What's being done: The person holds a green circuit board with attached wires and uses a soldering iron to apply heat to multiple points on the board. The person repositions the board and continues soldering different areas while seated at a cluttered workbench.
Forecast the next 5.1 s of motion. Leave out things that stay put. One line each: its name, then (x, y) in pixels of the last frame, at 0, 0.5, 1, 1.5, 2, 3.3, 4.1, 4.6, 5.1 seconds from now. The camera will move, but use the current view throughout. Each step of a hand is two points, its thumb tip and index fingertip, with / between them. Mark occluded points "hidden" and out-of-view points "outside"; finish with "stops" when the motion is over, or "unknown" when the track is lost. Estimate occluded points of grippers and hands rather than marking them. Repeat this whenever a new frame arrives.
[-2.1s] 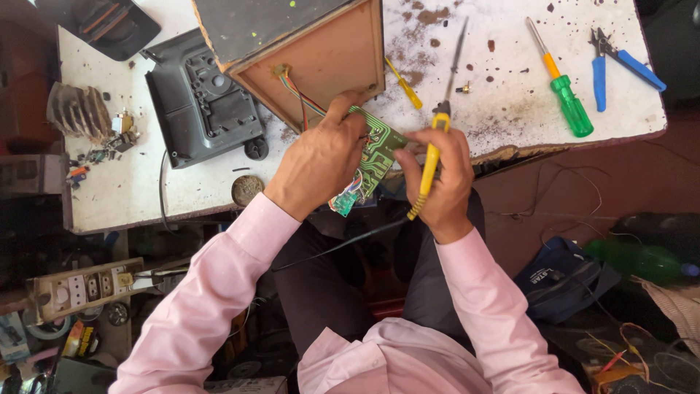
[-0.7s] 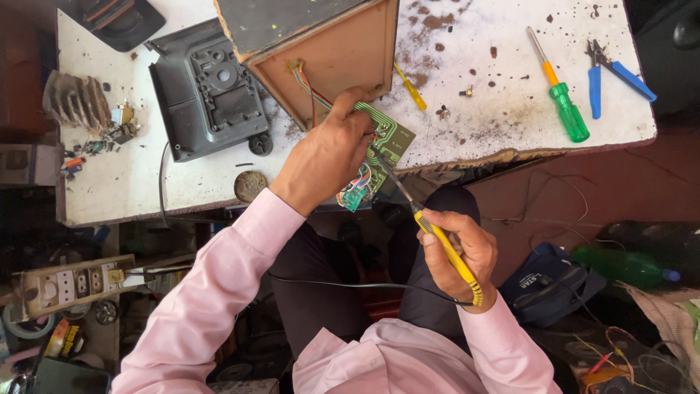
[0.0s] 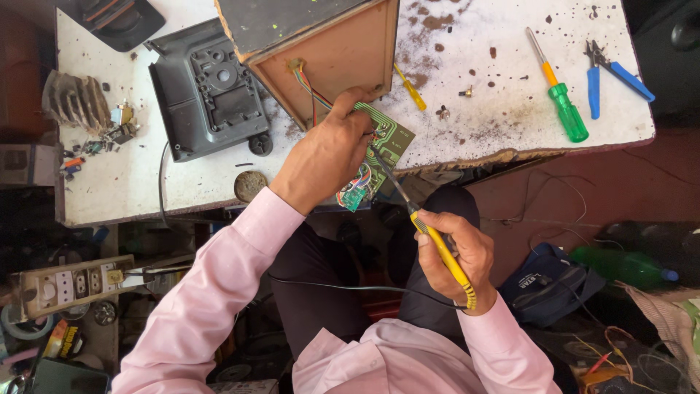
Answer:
green circuit board with wires: (380, 146) (379, 145) (369, 153) (367, 154) (373, 152) (356, 151) (354, 146) (354, 147) (349, 148)
yellow soldering iron: (422, 223) (424, 222) (448, 164) (517, 209) (533, 205) (426, 129) (420, 127) stops
left hand: (367, 142)/(366, 134) (360, 139)/(364, 125) (346, 160)/(346, 151) (345, 167)/(343, 160) (356, 166)/(353, 160) (336, 173)/(332, 157) (344, 159)/(314, 138) (341, 163)/(331, 153) (311, 147)/(298, 142)
right hand: (424, 232)/(425, 214) (430, 234)/(432, 215) (447, 180)/(447, 157) (544, 209)/(519, 190) (557, 206)/(536, 206) (385, 162)/(406, 137) (383, 159)/(402, 139) stops

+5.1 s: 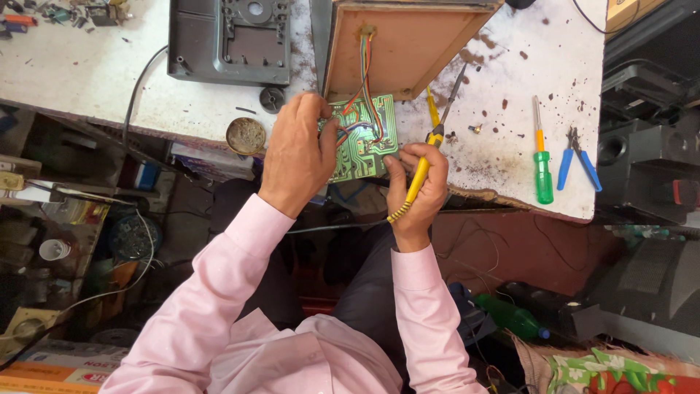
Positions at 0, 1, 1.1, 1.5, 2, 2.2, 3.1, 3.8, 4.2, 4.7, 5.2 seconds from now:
green circuit board with wires: (358, 138) (350, 138) (350, 138) (350, 138) (350, 138) (350, 138) (358, 148) (355, 156) (339, 151) stops
yellow soldering iron: (433, 142) (469, 256) (456, 256) (280, 192) (253, 174) (286, 185) (421, 235) (423, 248) (406, 245) (395, 242) (395, 242)
left hand: (334, 121)/(325, 111) (346, 274)/(340, 255) (337, 309)/(332, 288) (247, 288)/(252, 290) (251, 284)/(256, 287) (259, 271)/(272, 266) (356, 178)/(355, 171) (355, 193)/(334, 168) (352, 185)/(338, 159) (348, 186)/(340, 164) (349, 185)/(341, 165)
right hand: (388, 158)/(414, 148) (490, 267)/(473, 268) (479, 267)/(459, 257) (284, 195)/(274, 175) (254, 176)/(246, 158) (299, 191)/(293, 174) (426, 247)/(431, 232) (428, 259)/(433, 244) (409, 259)/(416, 242) (397, 251)/(404, 236) (396, 251)/(403, 237)

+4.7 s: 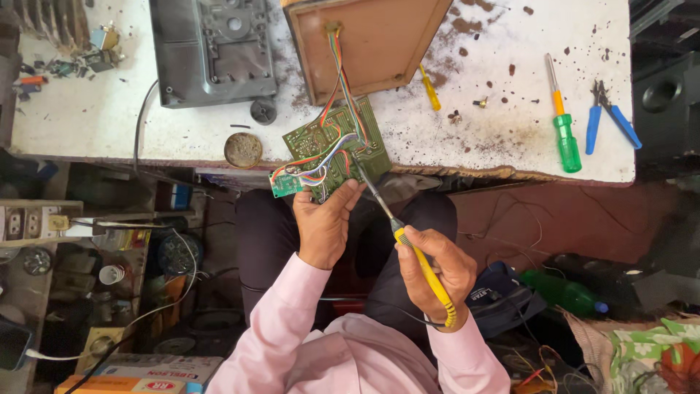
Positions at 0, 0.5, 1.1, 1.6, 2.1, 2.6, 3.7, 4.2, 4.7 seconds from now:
yellow soldering iron: (402, 236) (401, 237) (407, 236) (484, 208) (465, 220) (407, 234) (409, 233) (451, 229) (494, 209)
left hand: (350, 184)/(339, 163) (351, 183)/(340, 164) (353, 184)/(343, 166) (356, 188)/(345, 172) (354, 183)/(345, 167) (356, 182)/(352, 173) (356, 182)/(350, 172) stops
right hand: (406, 246)/(410, 230) (404, 245)/(408, 231) (412, 247)/(416, 232) (506, 215)/(491, 201) (482, 227)/(475, 215) (411, 243)/(416, 228) (414, 245)/(417, 229) (466, 241)/(460, 227) (514, 214)/(500, 202)

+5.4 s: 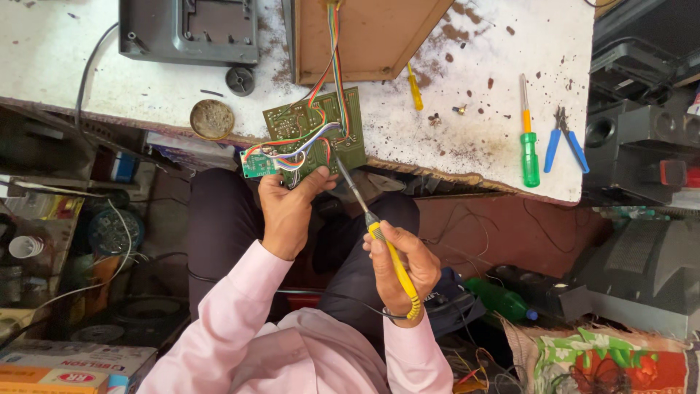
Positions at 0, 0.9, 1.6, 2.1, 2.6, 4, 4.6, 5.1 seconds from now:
yellow soldering iron: (376, 231) (372, 230) (380, 228) (426, 218) (377, 230) (398, 224) (374, 224) (374, 225)
right hand: (379, 242)/(386, 225) (376, 243)/(382, 228) (388, 242)/(391, 228) (440, 226)/(433, 216) (379, 239)/(384, 224) (405, 234)/(408, 221) (378, 235)/(383, 220) (378, 236)/(383, 220)

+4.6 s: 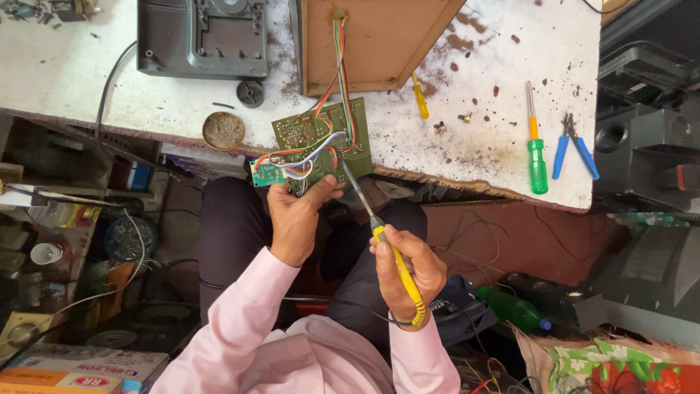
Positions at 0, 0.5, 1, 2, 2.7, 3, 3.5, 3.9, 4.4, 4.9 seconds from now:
yellow soldering iron: (380, 233) (380, 234) (378, 233) (377, 236) (375, 234) (373, 235) (376, 234) (378, 234) (466, 230) (451, 235)
right hand: (384, 244)/(389, 229) (384, 245)/(389, 229) (382, 245)/(388, 229) (382, 246)/(386, 233) (378, 244)/(384, 230) (375, 245)/(383, 230) (380, 246)/(385, 231) (382, 245)/(387, 231) (484, 228)/(467, 219) (477, 243)/(465, 232)

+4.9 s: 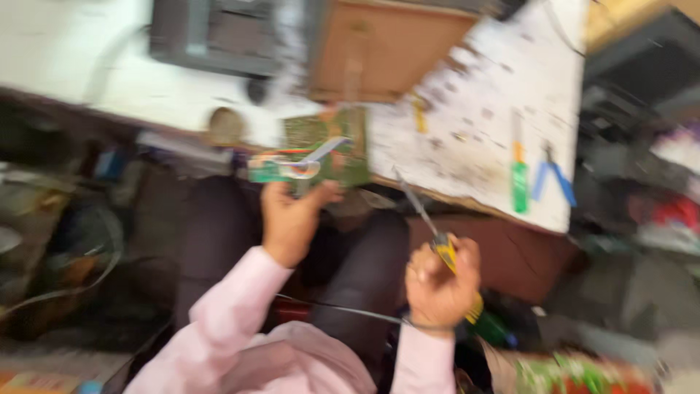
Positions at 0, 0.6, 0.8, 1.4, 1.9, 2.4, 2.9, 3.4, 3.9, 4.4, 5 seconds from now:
green circuit board with wires: (326, 149) (318, 134) (323, 136) (325, 150) stops
yellow soldering iron: (443, 247) (233, 157) (234, 157) (386, 248) (377, 244) (375, 242) (373, 244) (375, 245) (375, 247) (374, 247) (440, 234)
left hand: (330, 184)/(326, 167) (292, 151)/(303, 148) (272, 143)/(293, 136) (332, 180)/(329, 167) stops
right hand: (468, 256)/(457, 246) (224, 155)/(235, 140) (223, 157)/(232, 142) (391, 260)/(398, 245) (379, 253)/(387, 238) (378, 253)/(385, 236) (377, 254)/(383, 239) (377, 257)/(384, 242) (379, 258)/(385, 243) (378, 259)/(383, 245) (461, 241)/(448, 240)

